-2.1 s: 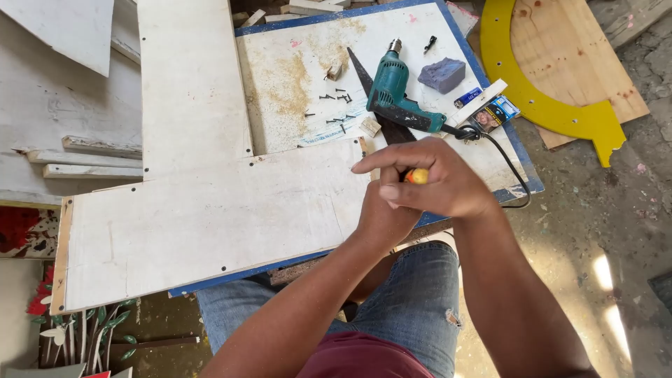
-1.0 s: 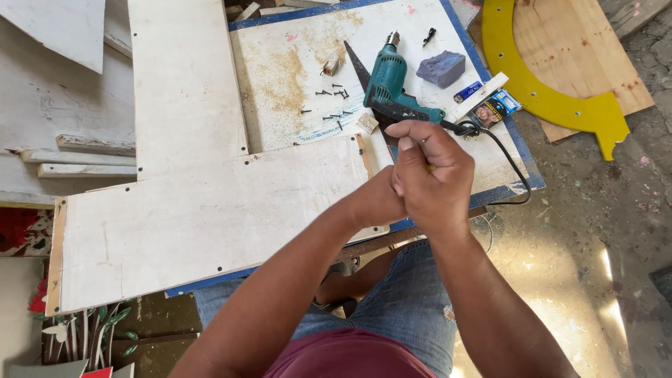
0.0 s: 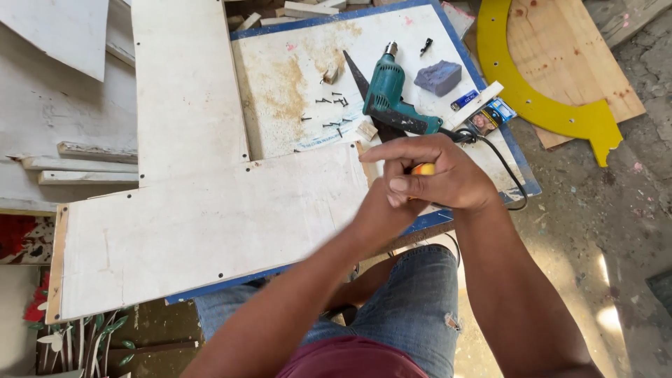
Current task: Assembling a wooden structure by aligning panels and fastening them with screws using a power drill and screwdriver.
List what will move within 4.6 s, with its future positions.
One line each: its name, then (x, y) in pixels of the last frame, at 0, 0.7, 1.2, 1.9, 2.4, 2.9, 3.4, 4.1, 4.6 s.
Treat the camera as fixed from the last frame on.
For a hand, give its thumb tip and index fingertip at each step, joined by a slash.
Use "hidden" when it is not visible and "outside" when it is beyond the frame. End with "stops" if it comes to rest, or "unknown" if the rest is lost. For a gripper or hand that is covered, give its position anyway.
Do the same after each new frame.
screwdriver with orange and yellow handle: (421, 171) (417, 188) (411, 178) hidden hidden hidden hidden (423, 169) (428, 173)
left hand: (433, 194)/(426, 188) (418, 188)/(417, 177) (448, 228)/(443, 214) (429, 194)/(417, 203) (435, 200)/(426, 197) (440, 210)/(442, 201) (426, 224)/(444, 200) (428, 191)/(415, 200) (435, 209)/(438, 199)
right hand: (390, 185)/(366, 160) (384, 201)/(359, 174) (379, 179)/(357, 175) (401, 173)/(372, 162) (403, 154)/(380, 141) (422, 141)/(398, 128) (427, 143)/(403, 131) (389, 147)/(371, 142) (407, 141)/(387, 134)

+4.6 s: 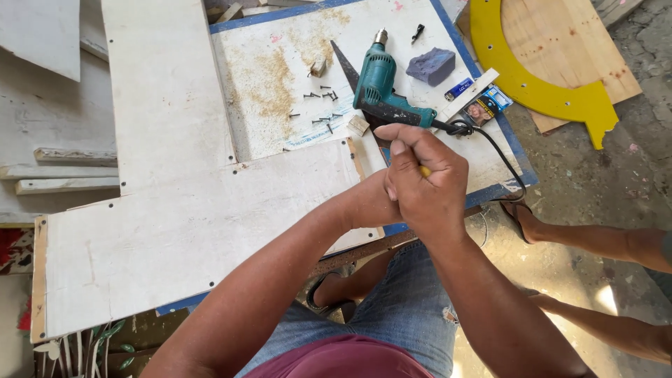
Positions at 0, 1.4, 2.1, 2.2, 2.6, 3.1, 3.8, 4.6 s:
screwdriver with orange and yellow handle: (424, 171) (409, 195) (372, 137) (372, 135) (369, 131) (373, 130) (359, 127) (379, 79)
left hand: (432, 208)/(435, 196) (360, 217)/(360, 200) (353, 170)/(352, 157) (352, 172)/(352, 153) (354, 174)/(353, 155) (350, 175)/(351, 156) (347, 174)/(354, 158) (380, 101)/(376, 108)
right hand: (402, 140)/(380, 132) (419, 138)/(411, 117) (365, 83)/(356, 75) (366, 81)/(357, 72) (361, 75)/(350, 67) (361, 81)/(346, 75) (334, 107)/(307, 90) (351, 57)/(345, 38)

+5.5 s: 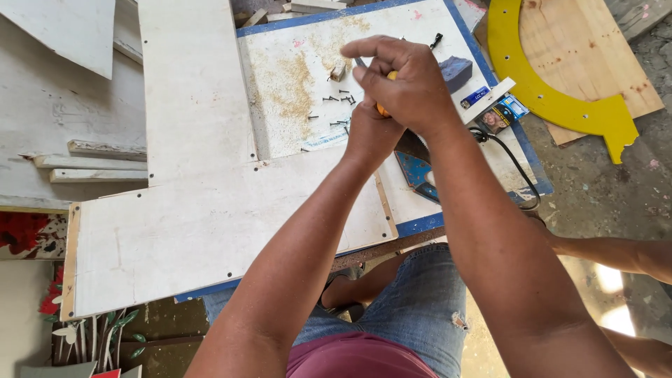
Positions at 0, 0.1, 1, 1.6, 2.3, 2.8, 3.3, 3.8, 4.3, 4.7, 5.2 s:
screwdriver with orange and yellow handle: (383, 108) (386, 113) (382, 105) (392, 105) (398, 110) (386, 110) (385, 107) (384, 103) (383, 99) (386, 91) (390, 80)
left hand: (403, 112)/(398, 113) (415, 113)/(396, 79) (388, 115)/(392, 128) (417, 121)/(415, 110) (405, 109)/(404, 117) (388, 111)/(387, 122) (395, 122)/(397, 129) (400, 123)/(402, 129) (394, 124)/(397, 135) (391, 118)/(392, 125) (393, 121)/(393, 130)
right hand: (357, 73)/(341, 51) (351, 83)/(333, 64) (384, 45)/(361, 36) (367, 73)/(342, 60) (407, 46)/(392, 32) (382, 47)/(369, 42) (385, 52)/(368, 41) (392, 52)/(372, 43) (369, 65)/(355, 56) (389, 60)/(374, 47) (365, 70)/(348, 55)

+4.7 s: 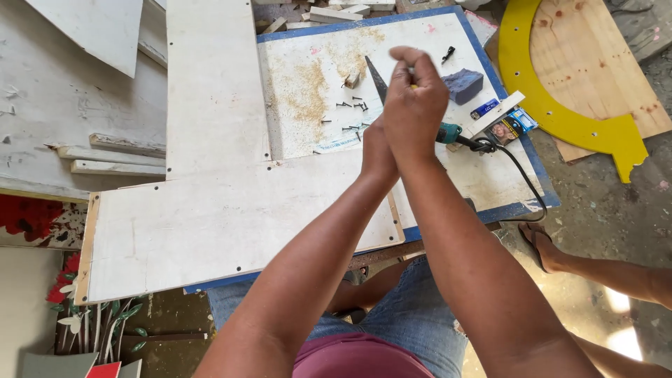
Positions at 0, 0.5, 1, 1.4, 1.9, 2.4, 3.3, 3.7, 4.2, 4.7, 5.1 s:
screwdriver with orange and yellow handle: (397, 96) (401, 86) (400, 96) hidden hidden hidden hidden hidden hidden (397, 114) (394, 122)
left hand: (400, 123)/(401, 130) (402, 126)/(402, 134) (409, 127)/(406, 131) (403, 121)/(399, 129) (412, 113)/(413, 125) (401, 109)/(401, 123) (392, 126)/(390, 132) (396, 123)/(400, 128) (401, 122)/(402, 130) (405, 126)/(404, 125) (416, 142)/(417, 136)
right hand: (402, 67)/(389, 53) (379, 75)/(364, 60) (375, 84)/(360, 64) (415, 51)/(397, 34) (423, 49)/(406, 32) (404, 40)/(387, 27) (400, 56)/(386, 42) (394, 55)/(379, 40) (403, 58)/(388, 49) (405, 54)/(395, 30) (366, 88)/(347, 73)

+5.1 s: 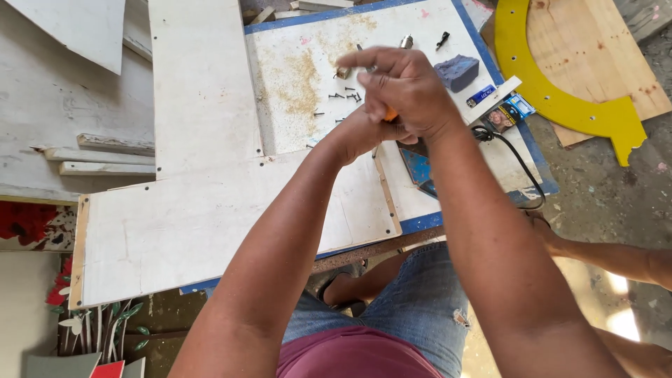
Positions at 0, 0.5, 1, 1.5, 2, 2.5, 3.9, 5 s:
left hand: (412, 133)/(414, 126) (401, 122)/(393, 125) (408, 114)/(404, 120) (397, 119)/(398, 111) (390, 125)/(389, 132) (394, 117)/(389, 130) (419, 128)/(417, 124) (416, 133)/(412, 127)
right hand: (358, 78)/(339, 63) (372, 55)/(348, 37) (385, 52)/(365, 37) (382, 53)/(360, 34) (366, 55)/(344, 41) (355, 67)/(335, 53) (363, 97)/(342, 89) (361, 97)/(341, 91)

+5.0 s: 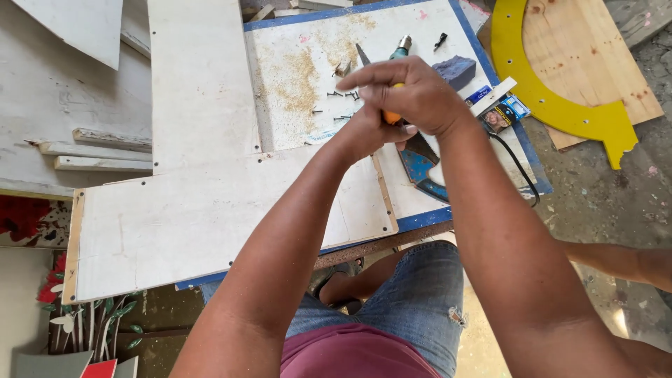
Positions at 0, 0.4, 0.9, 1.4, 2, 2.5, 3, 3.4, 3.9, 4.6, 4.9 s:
screwdriver with orange and yellow handle: (392, 117) (393, 117) (397, 109) (410, 111) (397, 114) (396, 113) (394, 106) (393, 102) (391, 97) (390, 98) (398, 103)
left hand: (414, 130)/(409, 124) (420, 122)/(415, 121) (418, 120)/(407, 126) (417, 124)/(411, 134) (421, 131)/(424, 124) (413, 122)/(407, 123) (412, 116)/(404, 120) (394, 109)/(384, 119) (402, 99)/(392, 113) (397, 115)/(405, 112) (402, 114)/(406, 113)
right hand: (361, 92)/(340, 85) (365, 92)/(349, 75) (387, 77)/(357, 56) (409, 58)/(388, 43) (366, 88)/(342, 71) (369, 81)/(355, 59) (374, 68)/(362, 53) (406, 31)/(386, 17) (401, 30)/(384, 27) (372, 46)/(355, 41) (398, 39)/(381, 28)

